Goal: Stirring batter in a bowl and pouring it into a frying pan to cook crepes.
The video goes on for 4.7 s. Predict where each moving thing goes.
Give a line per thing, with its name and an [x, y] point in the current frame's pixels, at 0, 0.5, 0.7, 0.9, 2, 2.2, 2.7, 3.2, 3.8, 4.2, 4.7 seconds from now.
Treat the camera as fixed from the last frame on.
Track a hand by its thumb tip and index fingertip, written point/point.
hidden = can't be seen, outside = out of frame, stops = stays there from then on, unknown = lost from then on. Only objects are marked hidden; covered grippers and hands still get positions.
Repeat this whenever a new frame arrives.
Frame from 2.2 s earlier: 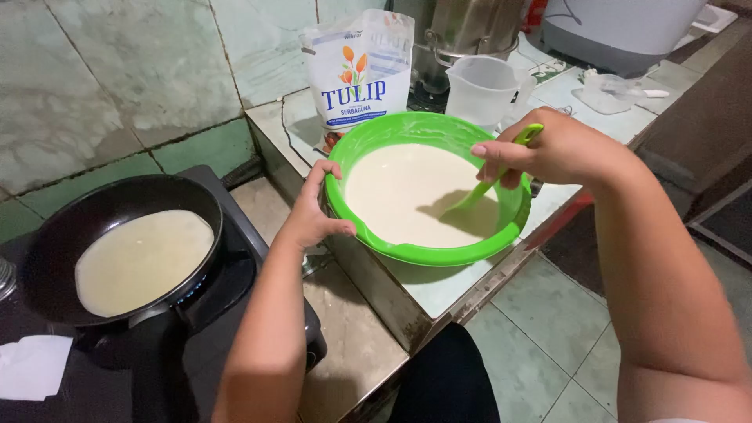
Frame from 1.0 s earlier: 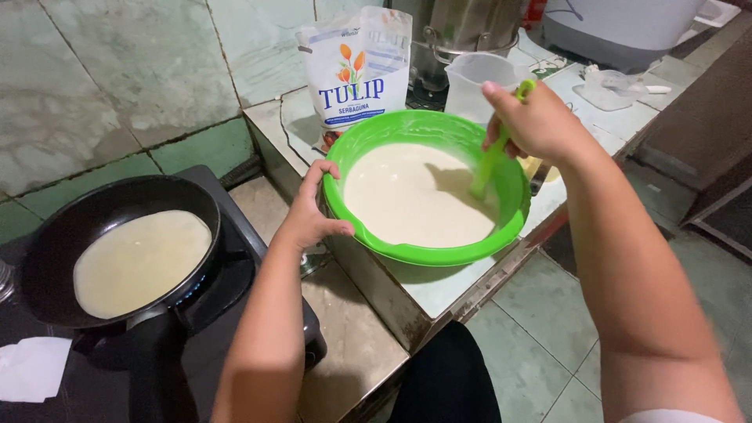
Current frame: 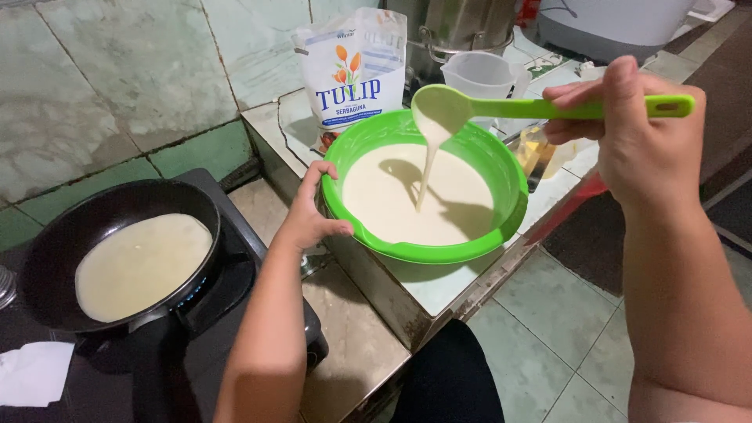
green plastic ladle: [535, 109] [463, 151] [459, 151] [476, 144] [463, 146] [470, 135] [428, 164] [455, 150] [401, 156] [408, 217] [455, 143]
left hand: [357, 232]/[334, 178] [358, 233]/[335, 177] [359, 232]/[335, 177] [359, 232]/[336, 177] [358, 232]/[336, 177] [358, 232]/[337, 177] [357, 233]/[335, 177] [358, 231]/[336, 176] [358, 231]/[337, 176] [358, 230]/[329, 149] [361, 230]/[333, 153]
right hand: [627, 69]/[570, 109] [503, 115]/[480, 145] [485, 120]/[465, 146] [510, 98]/[484, 133] [500, 108]/[474, 136] [502, 117]/[481, 133] [440, 156]/[435, 165] [447, 126]/[455, 143] [388, 166]/[396, 171] [434, 241]/[422, 247] [477, 162]/[458, 154]

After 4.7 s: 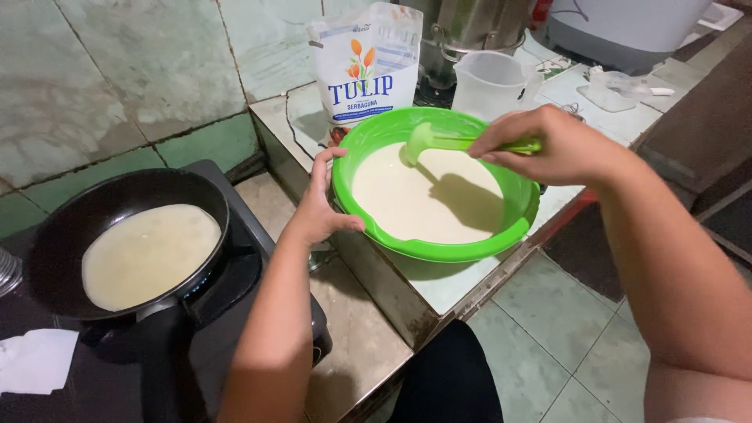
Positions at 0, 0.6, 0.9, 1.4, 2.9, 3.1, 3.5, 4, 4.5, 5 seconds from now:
green plastic ladle: [468, 143] [488, 147] [515, 162] [496, 162] [475, 157] [447, 163] [410, 155] [447, 167] [407, 165] [427, 228]
right hand: [490, 163]/[471, 154] [515, 163]/[494, 149] [530, 177]/[524, 156] [520, 177]/[508, 159] [477, 156]/[471, 144] [443, 152]/[441, 139] [405, 164]/[395, 148] [447, 181]/[437, 168] [410, 181]/[397, 165] [462, 250]/[436, 236]

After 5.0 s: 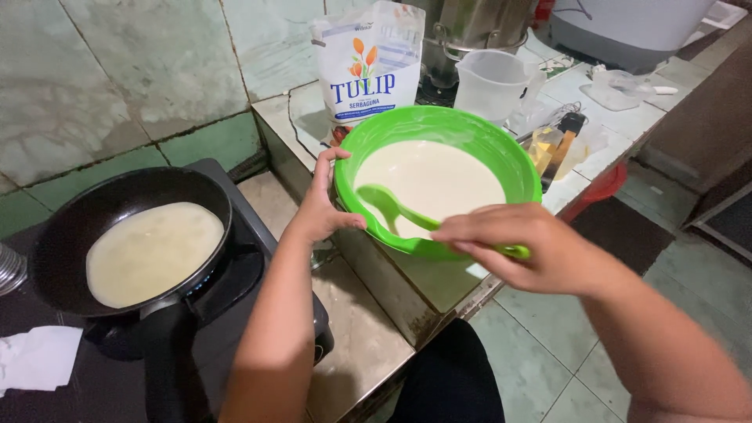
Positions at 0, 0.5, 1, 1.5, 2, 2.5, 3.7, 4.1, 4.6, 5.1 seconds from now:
green plastic ladle: [430, 224] [446, 147] [405, 180] [442, 198] [403, 187] [490, 216] [531, 129] [548, 140] [504, 116] [484, 132]
right hand: [465, 246]/[439, 233] [441, 168]/[433, 152] [417, 204]/[397, 188] [474, 226]/[444, 212] [415, 209]/[394, 193] [544, 223]/[501, 194] [560, 72]/[550, 90] [559, 107]/[556, 117] [510, 106]/[507, 98] [450, 160]/[448, 157]

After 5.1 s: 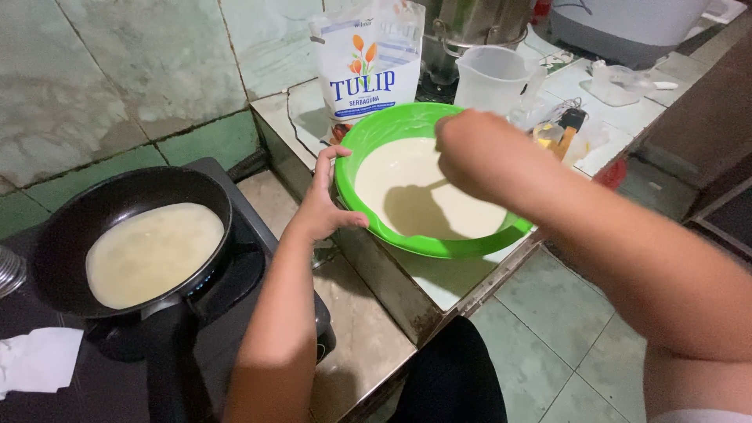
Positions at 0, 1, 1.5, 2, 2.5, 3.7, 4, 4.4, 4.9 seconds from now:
green plastic ladle: [485, 128] [451, 156] [404, 149] [460, 164] [418, 151] [400, 182] [425, 214] [444, 155] [438, 191]
right hand: [450, 156]/[448, 153] [414, 189]/[416, 186] [383, 194]/[380, 180] [417, 191]/[419, 189] [394, 190]/[394, 178] [416, 211]/[399, 204] [464, 253]/[442, 249] [450, 182]/[442, 172] [464, 196]/[451, 184]

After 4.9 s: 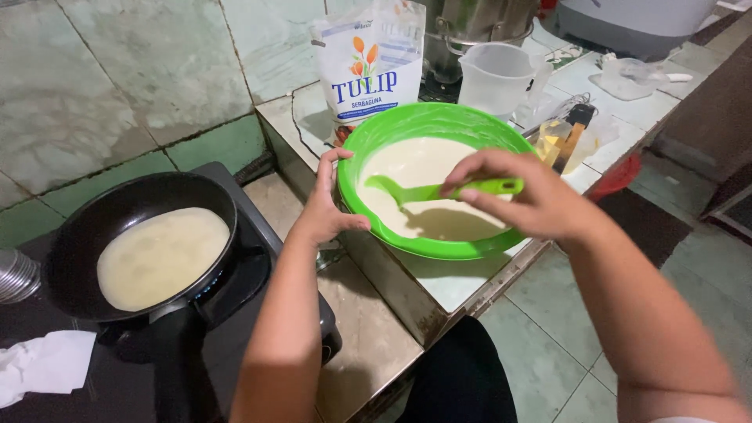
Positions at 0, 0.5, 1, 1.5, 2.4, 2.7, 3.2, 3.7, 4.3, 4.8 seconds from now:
green plastic ladle: [437, 192] [510, 181] [499, 143] [442, 164] [461, 200] [435, 187] [460, 156] [495, 174] [436, 177] [482, 151]
right hand: [464, 196]/[451, 184] [536, 140]/[533, 129] [513, 115]/[517, 110] [454, 155]/[440, 158] [479, 197]/[479, 207] [441, 200]/[443, 205] [453, 162]/[463, 171] [453, 148]/[479, 176] [441, 120]/[445, 166] [493, 97]/[492, 137]

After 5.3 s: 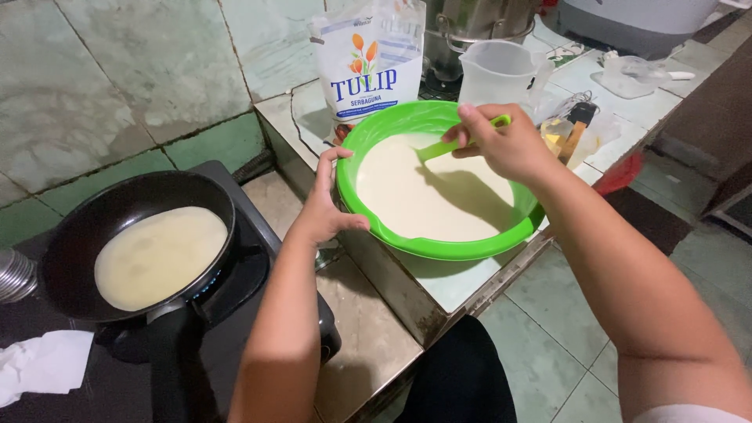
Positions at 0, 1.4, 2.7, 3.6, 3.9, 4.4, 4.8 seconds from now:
green plastic ladle: [452, 145] [496, 144] [400, 207] [406, 204] stops
left hand: [375, 228]/[349, 152] [374, 228]/[348, 150] [335, 308]/[337, 269] outside outside/[152, 410] [117, 384]/[183, 354] [125, 374]/[173, 355]
right hand: [463, 106]/[462, 142] [508, 99]/[501, 134] [401, 240]/[385, 214] [241, 416]/[245, 398] [234, 369]/[257, 346] [230, 292]/[267, 285] [228, 282]/[265, 280]

